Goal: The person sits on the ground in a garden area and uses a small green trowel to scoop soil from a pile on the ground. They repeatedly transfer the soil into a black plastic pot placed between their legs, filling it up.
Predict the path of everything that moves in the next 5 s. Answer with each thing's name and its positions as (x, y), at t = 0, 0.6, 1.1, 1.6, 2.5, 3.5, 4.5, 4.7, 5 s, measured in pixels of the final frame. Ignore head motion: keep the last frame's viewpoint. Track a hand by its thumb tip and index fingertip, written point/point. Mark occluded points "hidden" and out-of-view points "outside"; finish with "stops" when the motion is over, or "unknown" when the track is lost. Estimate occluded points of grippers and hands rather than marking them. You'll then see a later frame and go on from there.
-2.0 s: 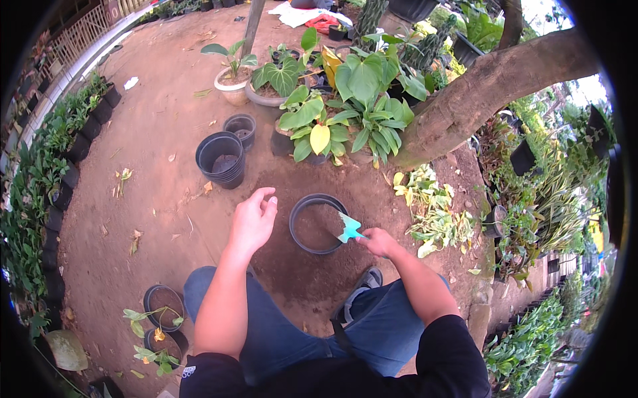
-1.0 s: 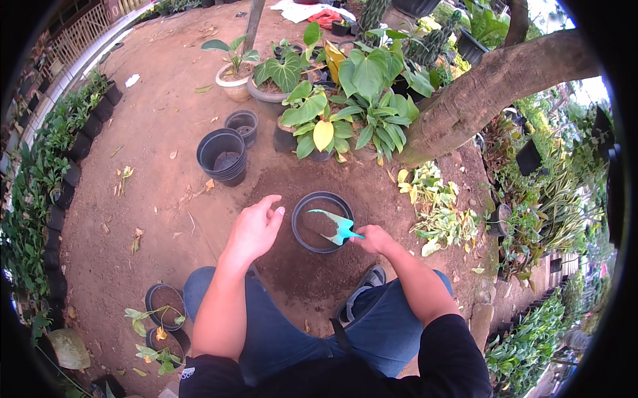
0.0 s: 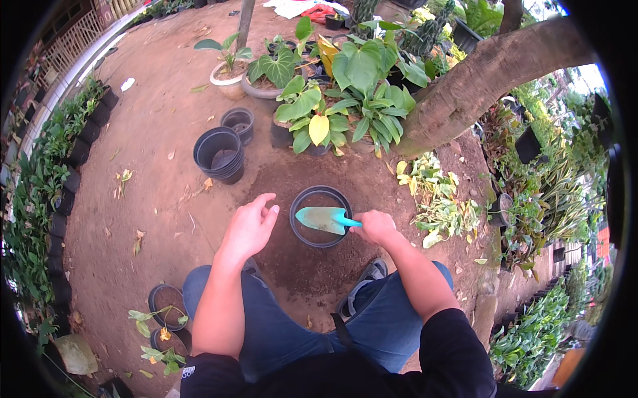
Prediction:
small green trowel: (331, 220) (332, 222) (331, 221) (375, 214) (361, 225) (346, 217) (340, 219) stops
left hand: (276, 210)/(272, 198) (276, 212)/(272, 201) (278, 213)/(273, 203) (287, 221)/(281, 207) (291, 226)/(283, 210) (280, 223)/(274, 206) stops
right hand: (352, 232)/(357, 226) (348, 231)/(354, 229) (350, 227)/(356, 226) (376, 226)/(380, 233) (365, 238)/(368, 244) (353, 226)/(363, 242) (346, 229)/(355, 247) stops

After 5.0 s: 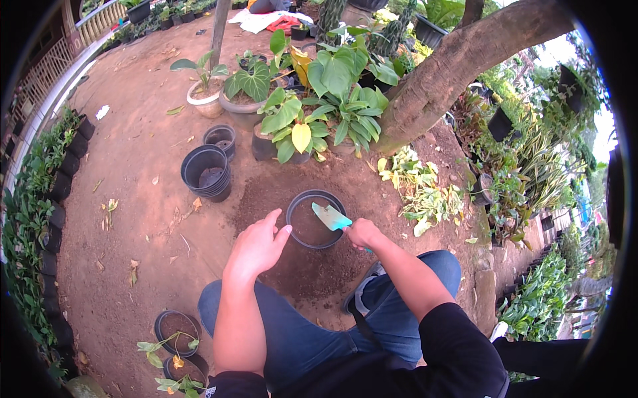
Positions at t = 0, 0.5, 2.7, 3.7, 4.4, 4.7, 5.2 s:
small green trowel: (335, 220) (337, 220) (327, 215) (326, 216) (321, 222) (324, 217) (328, 216)
left hand: (287, 229)/(276, 213) (285, 230)/(274, 213) (285, 227)/(282, 236) (287, 230)/(280, 233) (286, 230)/(280, 232) (286, 227)/(280, 233) (282, 230)/(276, 225)
right hand: (343, 228)/(354, 244) (348, 223)/(355, 235) (350, 224)/(348, 221) (346, 227)/(347, 227) (341, 235)/(342, 232) (344, 230)/(346, 230) (348, 226)/(349, 226)

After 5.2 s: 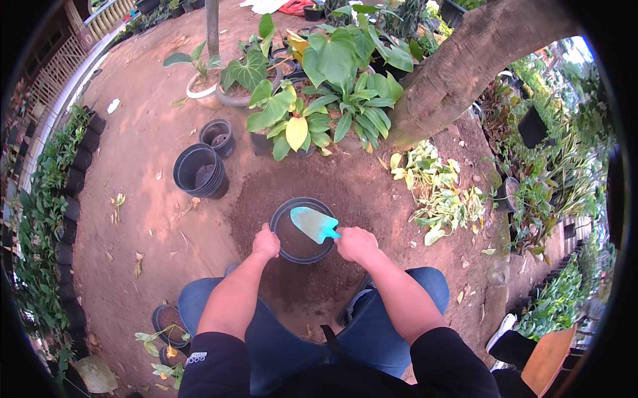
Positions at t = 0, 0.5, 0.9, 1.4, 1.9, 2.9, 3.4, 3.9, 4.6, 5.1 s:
small green trowel: (318, 226) (319, 223) (324, 223) (310, 227) (320, 222) (313, 228) (308, 231) (305, 237) (303, 243) (307, 245)
left hand: (272, 234)/(268, 228) (275, 244)/(274, 237) (275, 232)/(276, 230) (276, 243)/(270, 236) (279, 244)/(271, 236) (283, 249)/(278, 242) (273, 236)/(272, 230) (272, 234)/(273, 227) (272, 233)/(272, 237) (272, 234)/(271, 233)
right hand: (338, 239)/(341, 237) (341, 237)/(344, 233) (343, 236)/(346, 232) (331, 240)/(336, 239) (340, 235)/(343, 230) (332, 243)/(339, 241) (327, 249)/(334, 248) (327, 251)/(331, 248) (325, 257)/(330, 254) (332, 252)/(335, 248)

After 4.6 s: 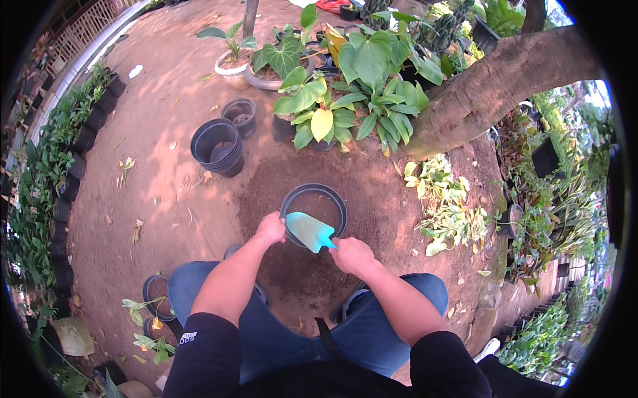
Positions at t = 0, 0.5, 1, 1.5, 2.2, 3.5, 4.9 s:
small green trowel: (313, 233) (316, 235) (319, 235) (319, 233) (322, 233) (322, 224) (325, 207)
left hand: (282, 219)/(281, 223) (282, 221)/(280, 219) (288, 231)/(282, 214) (285, 220)/(283, 210) (285, 220)/(282, 207) (283, 219)/(280, 207) (279, 226)/(276, 226)
right hand: (332, 250)/(338, 248) (340, 246)/(343, 243) (346, 244)/(347, 239) (346, 242)/(346, 238) (351, 239)/(350, 237) (346, 233)/(347, 230) (342, 232)/(345, 230)

